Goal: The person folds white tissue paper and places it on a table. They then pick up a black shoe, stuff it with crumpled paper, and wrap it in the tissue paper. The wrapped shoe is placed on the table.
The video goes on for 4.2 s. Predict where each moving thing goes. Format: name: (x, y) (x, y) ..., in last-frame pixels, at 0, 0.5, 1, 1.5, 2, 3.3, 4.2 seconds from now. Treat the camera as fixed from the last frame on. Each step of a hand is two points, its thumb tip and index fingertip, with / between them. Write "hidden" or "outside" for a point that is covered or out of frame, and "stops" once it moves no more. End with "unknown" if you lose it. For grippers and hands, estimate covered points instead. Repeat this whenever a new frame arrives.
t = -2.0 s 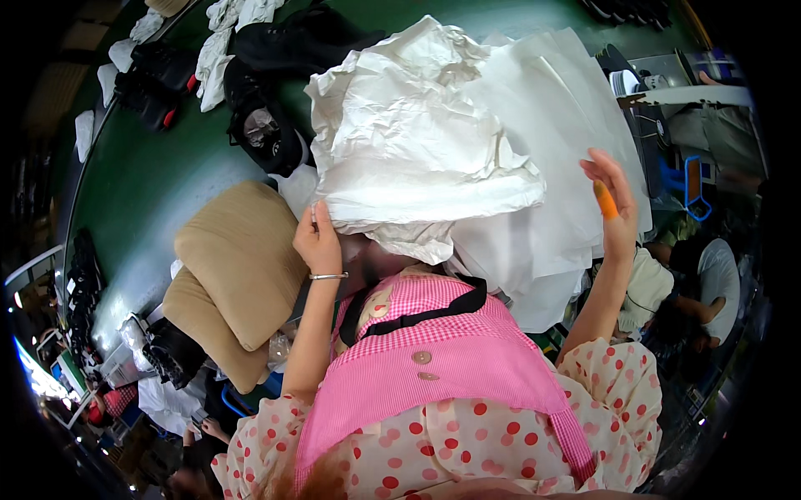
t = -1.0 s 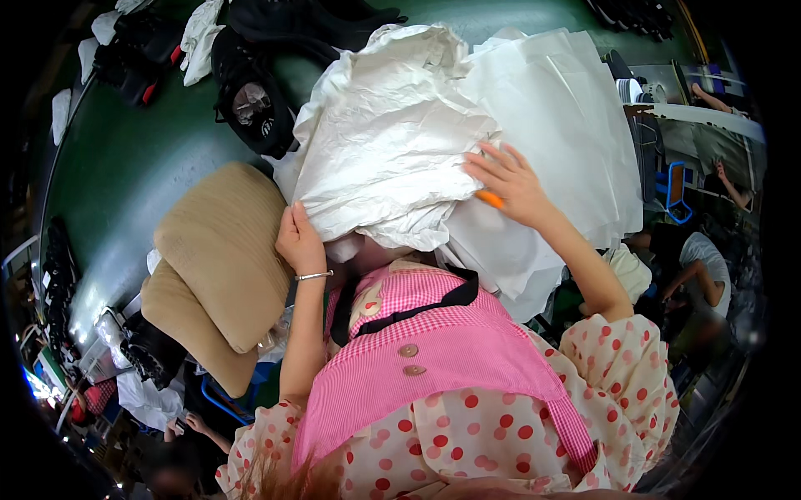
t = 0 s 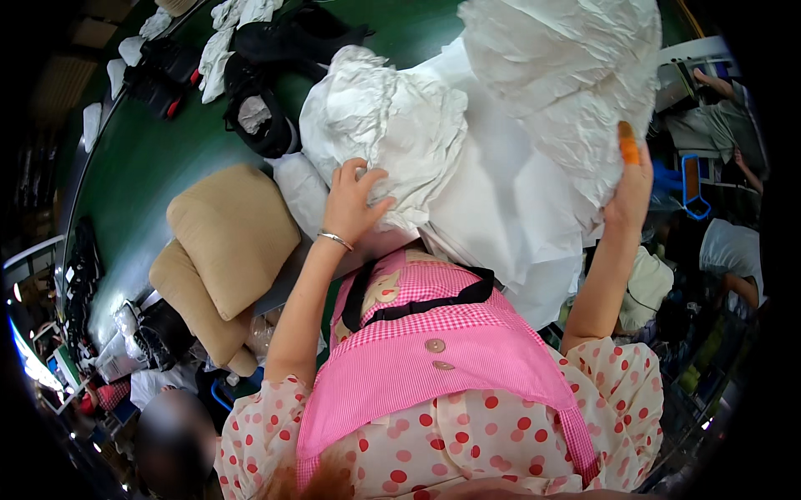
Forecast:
large crumpled white tissue sheet: (569, 81) (632, 67) (434, 79) (437, 75) (416, 79) (333, 190) (337, 198)
smaller crumpled white tissue sheet: (382, 135) (493, 113) (494, 148) stops
white shoe-shaped stuffing form: hidden (348, 173) (348, 173) (351, 177) (334, 209) (291, 107) hidden
left hand: (387, 203)/(383, 176) (483, 182)/(489, 171) (351, 164)/(314, 150) (356, 159)/(316, 147) (319, 174)/(325, 156) (307, 154)/(325, 127) (300, 146)/(322, 117)
right hand: (622, 134)/(618, 120) (628, 168)/(644, 142) (460, 143)/(453, 117) (460, 136)/(457, 112) (447, 122)/(447, 99) (375, 150)/(370, 84) (348, 185)/(338, 78)

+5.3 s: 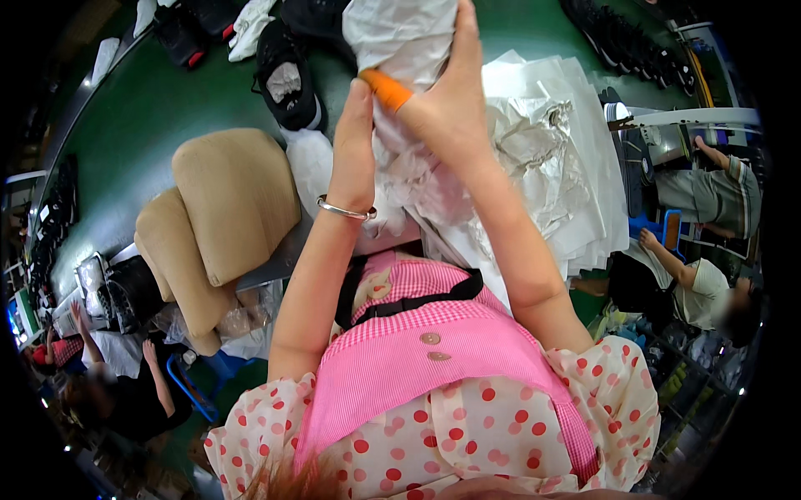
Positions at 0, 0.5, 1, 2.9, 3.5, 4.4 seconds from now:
large crumpled white tissue sheet: (403, 75) (391, 96) (376, 148) (327, 72) (312, 61) (261, 117)
left hand: (356, 82)/(388, 70) (399, 124)/(392, 107) (289, 111)/(338, 87) (274, 58)/(299, 36) (265, 43)/(290, 28) (222, 111)/(275, 78)
right hand: (388, 63)/outside (390, 117)/(398, 39) (412, 107)/(389, 93) (403, 156)/(401, 110) (418, 156)/(423, 116) (389, 192)/(360, 139)

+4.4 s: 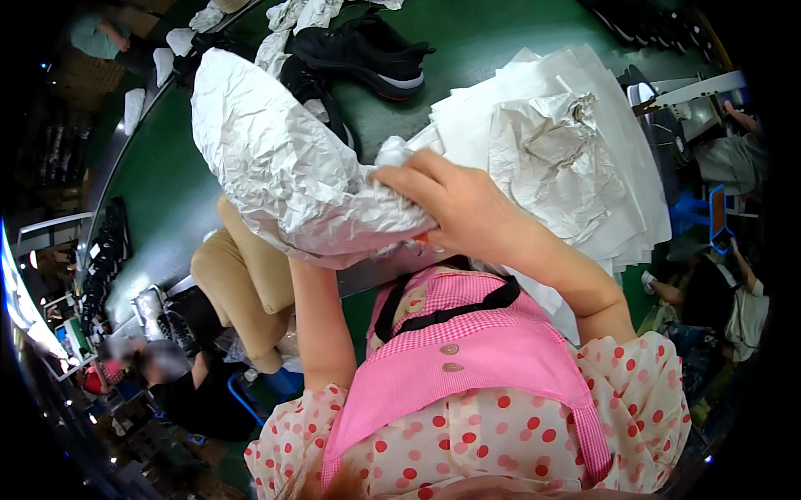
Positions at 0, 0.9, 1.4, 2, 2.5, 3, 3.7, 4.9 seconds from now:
large crumpled white tissue sheet: (288, 169) (333, 129) (374, 118) (382, 100) (374, 101) (347, 121) (339, 149) (338, 170)
left hand: (253, 165)/(295, 128) (282, 155)/(313, 125) (340, 104)/(370, 89) (356, 139)/(382, 121) (356, 141)/(370, 127) (348, 152)/(359, 133) (333, 164)/(355, 139) (325, 180)/(358, 152)
right hand: (416, 220)/(380, 179) (442, 153)/(403, 129) (432, 112)/(405, 106) (451, 86)/(428, 111) (419, 112)/(404, 109) (413, 119)/(401, 139) (409, 130)/(389, 155) (423, 163)/(415, 144)

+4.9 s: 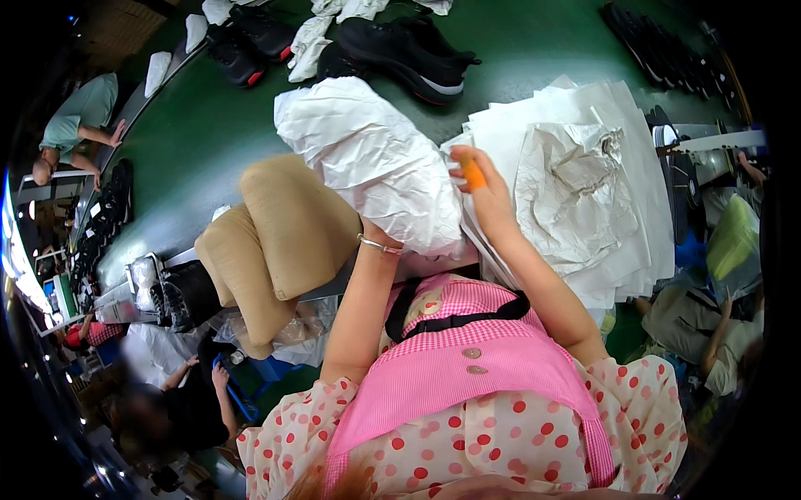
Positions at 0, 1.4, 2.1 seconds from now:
large crumpled white tissue sheet: (373, 162) (428, 151) (426, 153)
left hand: (357, 170)/(393, 147) (348, 120)/(396, 103) (377, 117)/(385, 106)
right hand: (461, 170)/(454, 150) (463, 228)/(489, 176) (467, 229)/(495, 182)

